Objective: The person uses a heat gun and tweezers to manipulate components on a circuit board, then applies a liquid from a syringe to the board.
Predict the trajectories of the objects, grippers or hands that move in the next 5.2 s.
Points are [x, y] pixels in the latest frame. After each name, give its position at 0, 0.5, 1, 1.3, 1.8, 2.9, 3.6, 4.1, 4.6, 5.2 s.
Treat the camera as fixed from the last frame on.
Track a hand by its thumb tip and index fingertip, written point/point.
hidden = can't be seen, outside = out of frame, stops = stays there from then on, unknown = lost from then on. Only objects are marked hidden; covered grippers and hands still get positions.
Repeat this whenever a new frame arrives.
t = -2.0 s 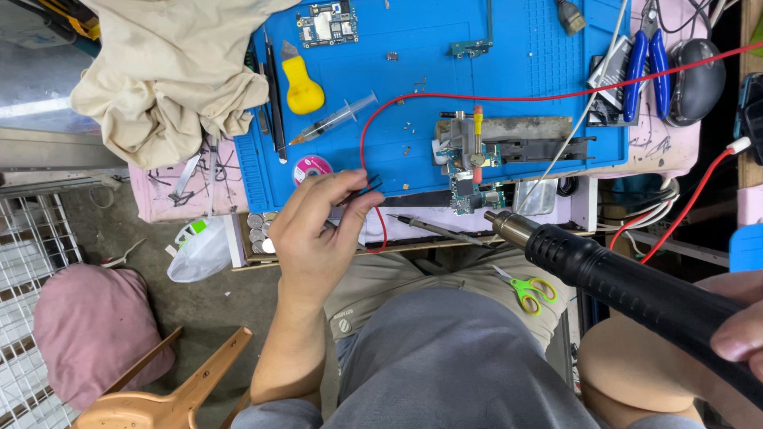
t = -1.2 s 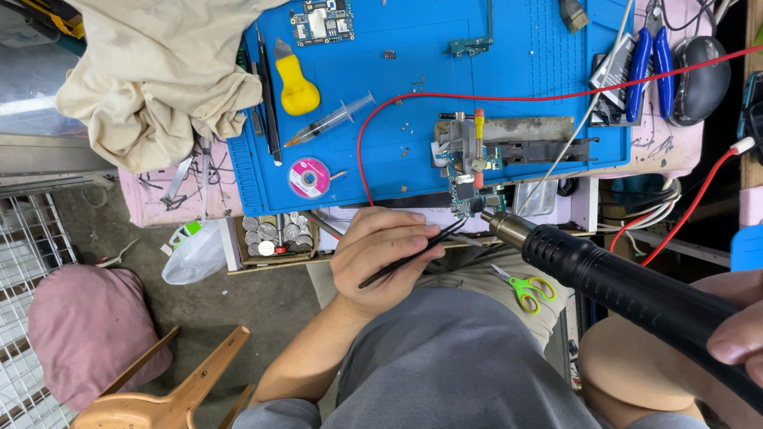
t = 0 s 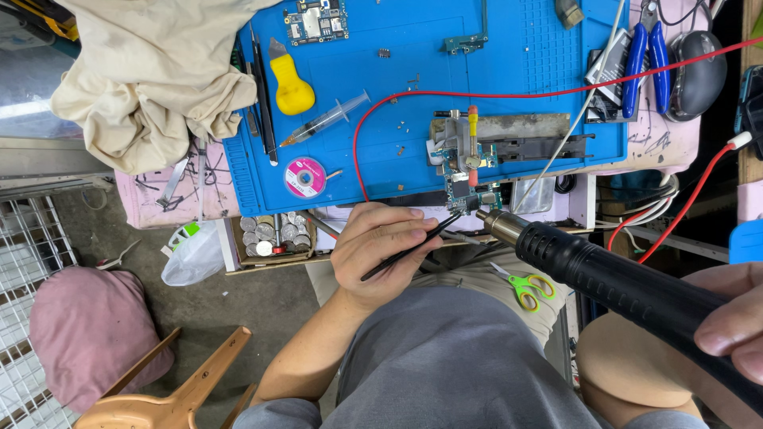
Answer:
black tweezers: [411, 247] [412, 247] [412, 247] [411, 245] [411, 244] [404, 246] [407, 233] stops
left hand: [443, 241]/[423, 234] [443, 241]/[422, 234] [443, 240]/[422, 232] [444, 239]/[420, 233] [443, 240]/[420, 232] [429, 244]/[412, 232] [419, 230]/[408, 224] [420, 229]/[407, 223] [424, 232]/[408, 221] [427, 232]/[407, 225]
right hand: [707, 355]/[735, 340] [719, 344]/[735, 337] [697, 352]/[723, 333] [732, 347]/[749, 342] [723, 358]/[751, 345] [707, 341]/[720, 334] [729, 356]/[751, 350] [723, 362]/[745, 349] [724, 362]/[750, 350] [721, 362]/[751, 351]

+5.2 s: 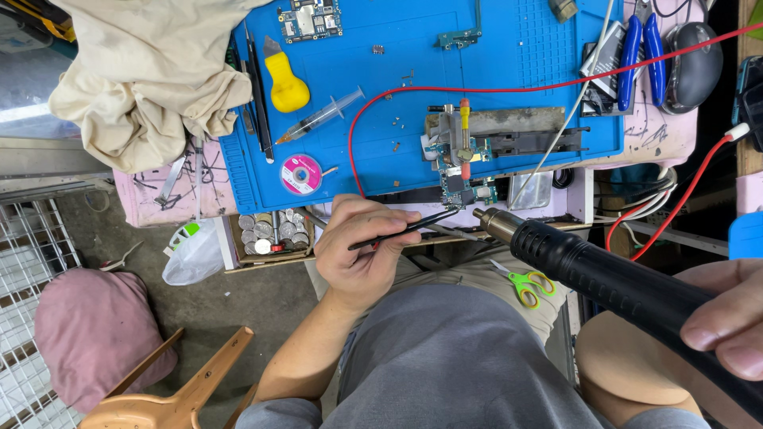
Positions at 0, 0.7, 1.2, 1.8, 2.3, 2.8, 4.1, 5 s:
right hand: [719, 356]/[748, 343] [713, 351]/[743, 340] [713, 351]/[744, 340] [714, 353]/[743, 342] [745, 366]/[754, 355] [715, 356]/[744, 346] [722, 348]/[744, 342] [698, 343]/[725, 338]

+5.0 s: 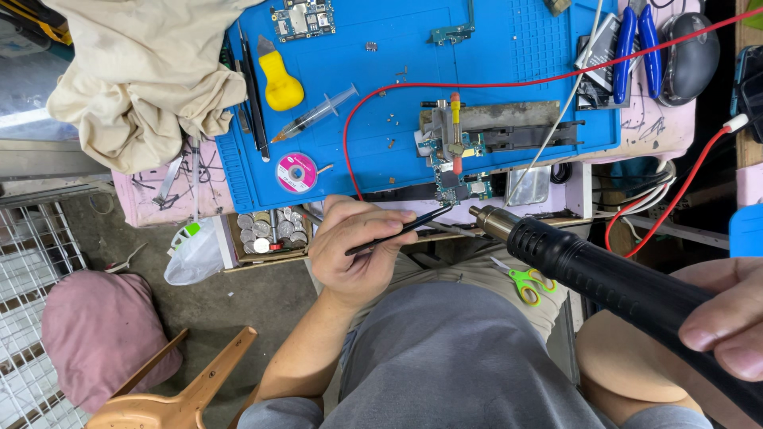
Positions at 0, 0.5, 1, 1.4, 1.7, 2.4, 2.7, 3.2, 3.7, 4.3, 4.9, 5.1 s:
right hand: [699, 338]/[726, 331] [712, 358]/[742, 342] [722, 353]/[743, 345] [706, 340]/[725, 329] [719, 341]/[740, 331] [712, 338]/[727, 334] [720, 335]/[730, 329] [738, 339]/[749, 333] [721, 349]/[741, 340] [696, 345]/[723, 340] [707, 343]/[719, 341] [708, 345]/[717, 343]

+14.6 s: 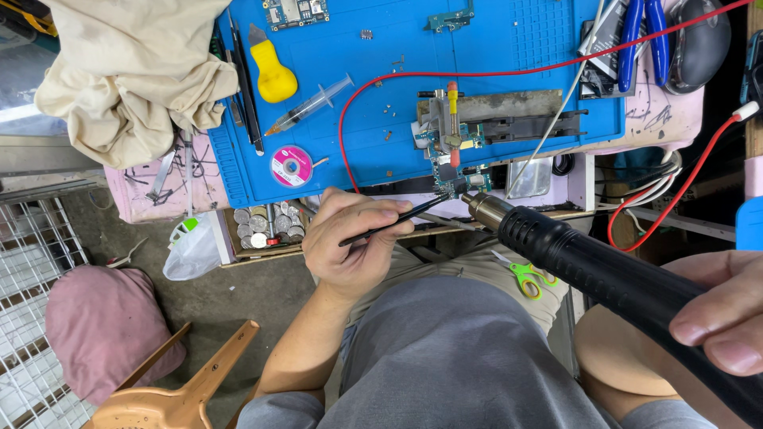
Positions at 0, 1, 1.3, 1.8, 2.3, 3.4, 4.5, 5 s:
black heat gun: [609, 275] [613, 276] [612, 275] [611, 274] [611, 275] [613, 276] [614, 277] [635, 266]
left hand: [414, 217]/[393, 214] [411, 217]/[390, 213] [412, 217]/[391, 213] [412, 215]/[391, 212] [412, 217]/[393, 213] [418, 223]/[394, 217] [403, 217]/[383, 216] [270, 307]/[238, 302]
right hand: [717, 341]/[724, 339] [714, 342]/[743, 344] [716, 347]/[738, 339] [714, 343]/[738, 334] [718, 347]/[735, 340] [722, 350]/[746, 342] [704, 334]/[723, 339] outside

